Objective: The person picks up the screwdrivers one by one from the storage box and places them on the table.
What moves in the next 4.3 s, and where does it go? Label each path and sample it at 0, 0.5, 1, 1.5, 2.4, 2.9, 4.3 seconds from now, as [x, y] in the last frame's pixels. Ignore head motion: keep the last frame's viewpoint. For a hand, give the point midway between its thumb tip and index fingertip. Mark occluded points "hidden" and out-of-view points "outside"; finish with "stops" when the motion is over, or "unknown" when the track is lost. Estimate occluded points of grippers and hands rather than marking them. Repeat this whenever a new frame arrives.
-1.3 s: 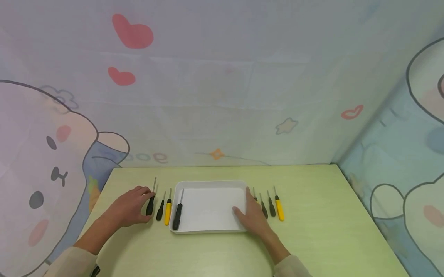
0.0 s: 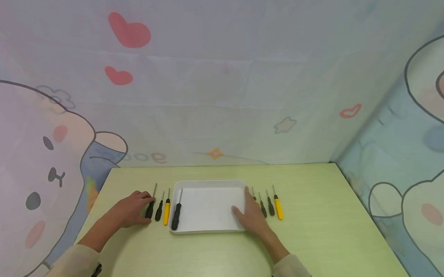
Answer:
left hand: [155, 206] [157, 206] [154, 199] [157, 193] [167, 193] [169, 196] [181, 203]

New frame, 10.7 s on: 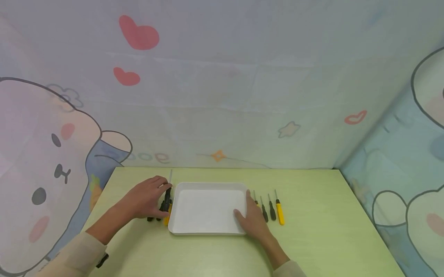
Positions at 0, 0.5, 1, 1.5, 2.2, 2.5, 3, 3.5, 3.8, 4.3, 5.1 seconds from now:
black-handled screwdriver: [168, 195] [163, 194] [158, 192] [154, 194] [148, 195] [146, 197] [144, 200] stops
left hand: [172, 196] [167, 196] [163, 194] [159, 195] [153, 197] [151, 198] [148, 201] [149, 203] stops

